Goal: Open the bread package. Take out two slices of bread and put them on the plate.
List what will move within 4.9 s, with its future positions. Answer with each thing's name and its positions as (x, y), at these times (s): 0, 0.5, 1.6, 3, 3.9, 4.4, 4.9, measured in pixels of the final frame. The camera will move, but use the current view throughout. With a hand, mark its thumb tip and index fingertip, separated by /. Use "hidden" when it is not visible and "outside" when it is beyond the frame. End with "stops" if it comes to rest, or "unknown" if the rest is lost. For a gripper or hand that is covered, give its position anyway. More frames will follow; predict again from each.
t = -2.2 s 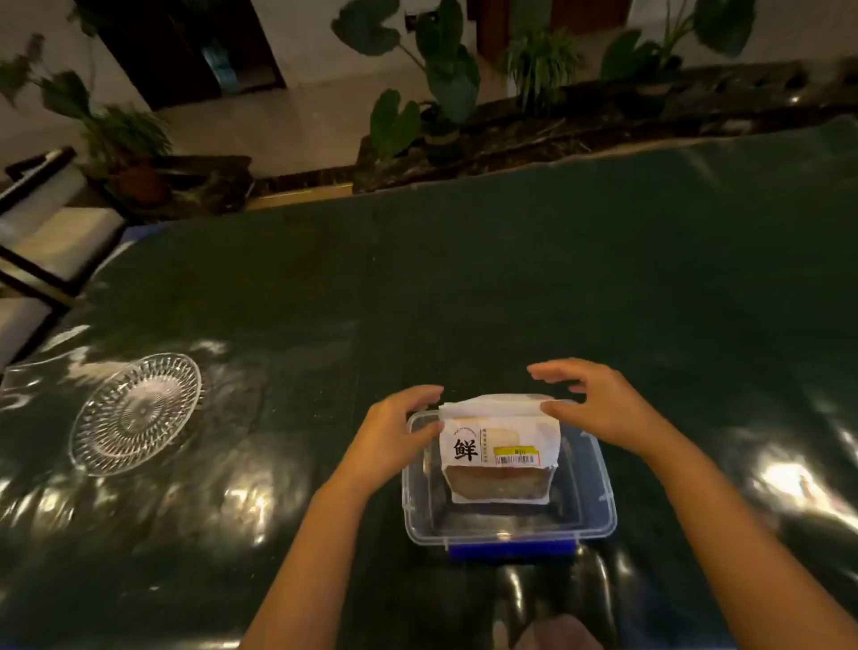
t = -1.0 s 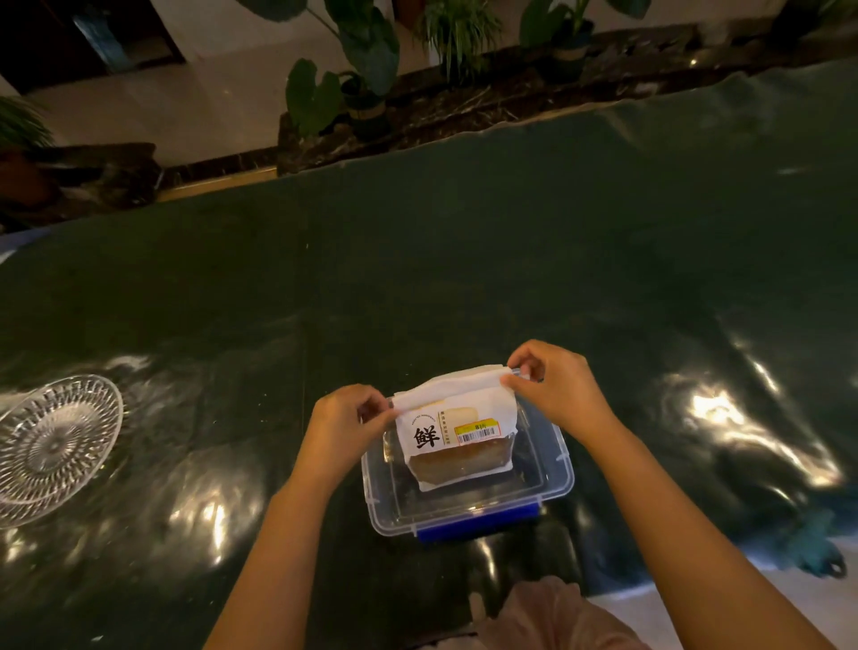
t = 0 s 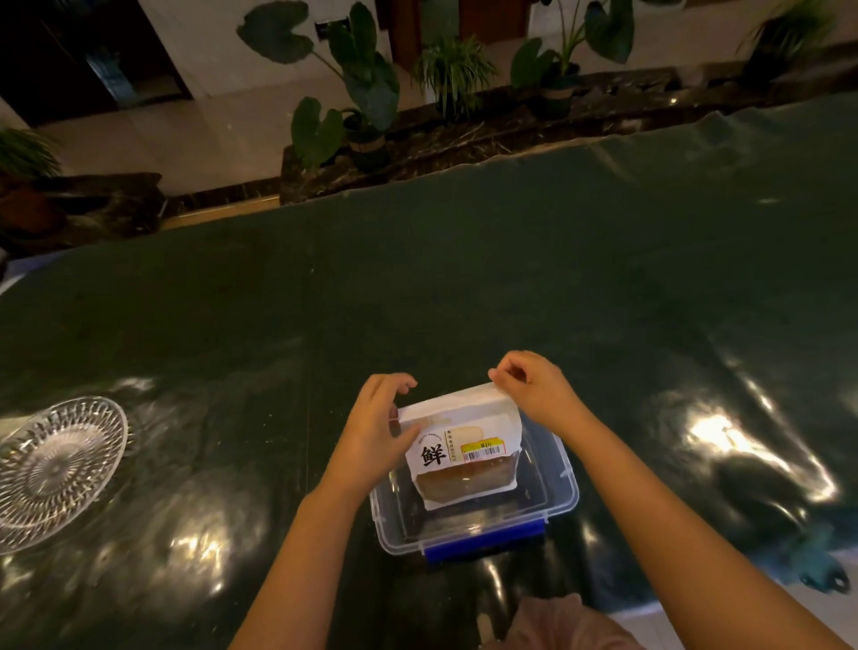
white paper bread bag: (463, 446) (461, 444) (465, 440) (467, 432) (465, 429) (473, 428) (475, 430)
left hand: (423, 427)/(423, 383) (412, 392)/(417, 391) (424, 390)/(423, 387) (456, 524)/(471, 500) (400, 484)/(422, 463) (395, 476)/(409, 460) (405, 477)/(417, 463)
right hand: (491, 371)/(498, 385) (496, 395)/(483, 364) (487, 373)/(484, 384) (487, 412)/(481, 400) (468, 419)/(461, 405) (459, 416)/(456, 401) (449, 423)/(450, 407)

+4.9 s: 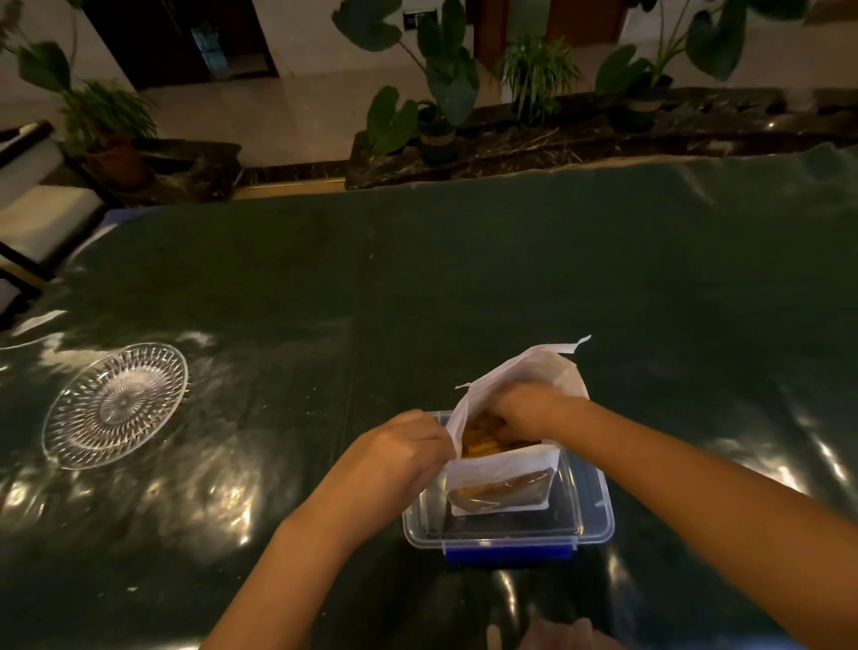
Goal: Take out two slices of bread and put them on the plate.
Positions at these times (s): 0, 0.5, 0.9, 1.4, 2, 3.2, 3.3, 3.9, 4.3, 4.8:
slice of bread: hidden hidden hidden (531, 415) (532, 343) (84, 506) (37, 531) (83, 430) (139, 392) (169, 371)
slice of bread: hidden hidden hidden (497, 386) (496, 280) hidden hidden (21, 390) (104, 350) (141, 334)
left hand: (444, 474)/(458, 463) (452, 465)/(462, 458) (459, 461)/(469, 454) (459, 452)/(480, 431) (497, 367)/(470, 322) outside outside outside (69, 377)/(71, 359) (106, 351)/(116, 340)
right hand: (489, 429)/(490, 413) (480, 422)/(484, 403) (509, 414)/(504, 405) (529, 384)/(532, 389) (577, 298)/(565, 289) (16, 520)/(30, 531) outside (51, 401)/(49, 408) (122, 367)/(107, 363) (149, 353)/(150, 354)

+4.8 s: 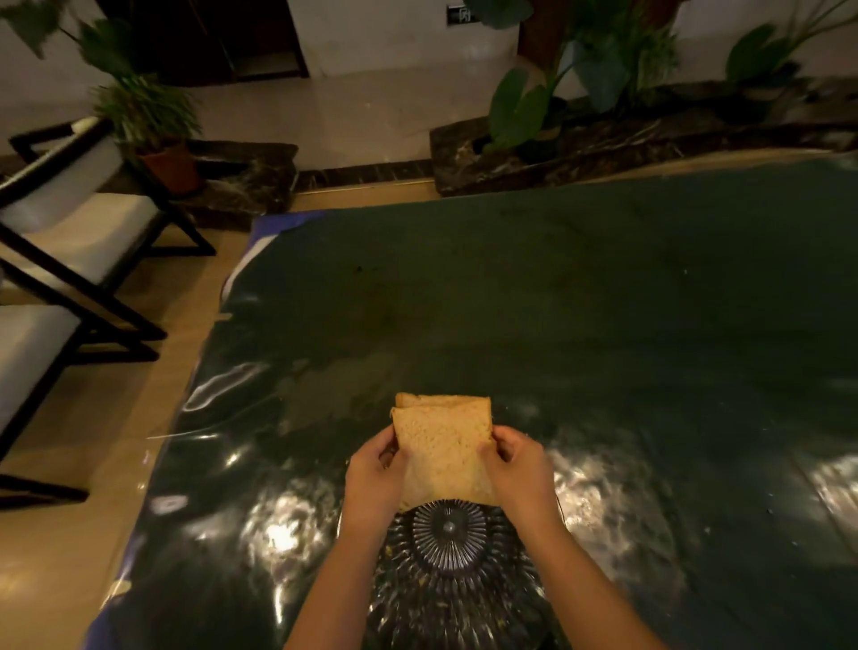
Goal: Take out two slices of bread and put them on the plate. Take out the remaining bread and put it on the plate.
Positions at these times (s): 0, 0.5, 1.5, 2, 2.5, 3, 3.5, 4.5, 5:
slice of bread: (445, 456) (448, 461) (451, 494) stops
left hand: (408, 444)/(413, 422) (407, 456)/(398, 433) (404, 498)/(397, 468) (436, 519)/(427, 473) outside unknown
right hand: (482, 444)/(474, 445) (485, 445)/(487, 427) (492, 482)/(489, 470) (526, 504)/(531, 469) unknown

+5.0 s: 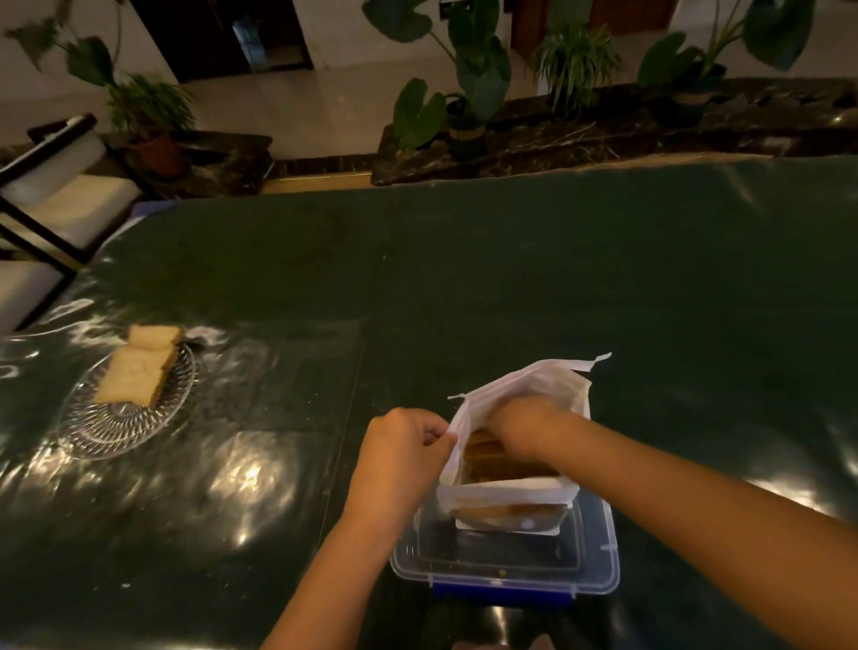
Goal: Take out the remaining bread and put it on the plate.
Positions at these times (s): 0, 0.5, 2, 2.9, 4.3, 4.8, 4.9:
white paper bread bag: (515, 453) (516, 462) (523, 496) hidden hidden hidden hidden
slice of bread: (507, 469) hidden (413, 343) outside (95, 402) (111, 402) (105, 401)
slice of bread: (488, 446) hidden (386, 266) outside (111, 374) (124, 373) (119, 371)
left hand: (458, 434)/(470, 444) (458, 434)/(468, 442) (366, 358)/(357, 315) outside (84, 396)/(71, 377) (93, 397)/(97, 380) (87, 397)/(90, 378)
right hand: (499, 440)/(500, 431) (489, 465)/(490, 458) (441, 297)/(412, 191) outside (123, 397)/(129, 379) (132, 395)/(141, 388) (128, 393)/(136, 389)

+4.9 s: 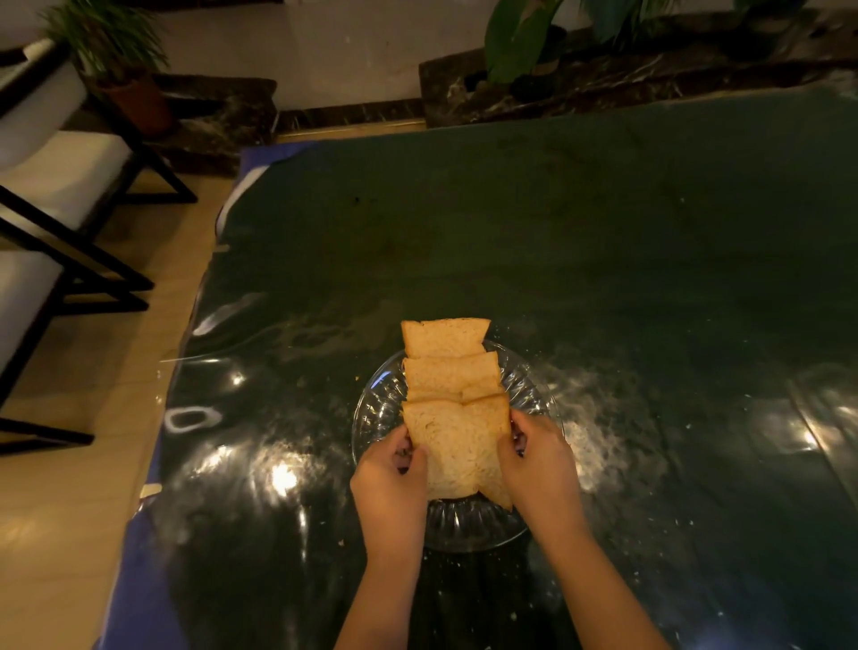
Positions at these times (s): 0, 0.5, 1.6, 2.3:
slice of bread: (459, 450) (460, 481) (465, 484) (466, 489)
left hand: (425, 448)/(416, 417) (423, 478)/(419, 446) (424, 476)/(438, 466) (425, 478)/(435, 465)
right hand: (502, 434)/(496, 424) (506, 457)/(505, 434) (511, 468)/(505, 434) (510, 471)/(503, 441)

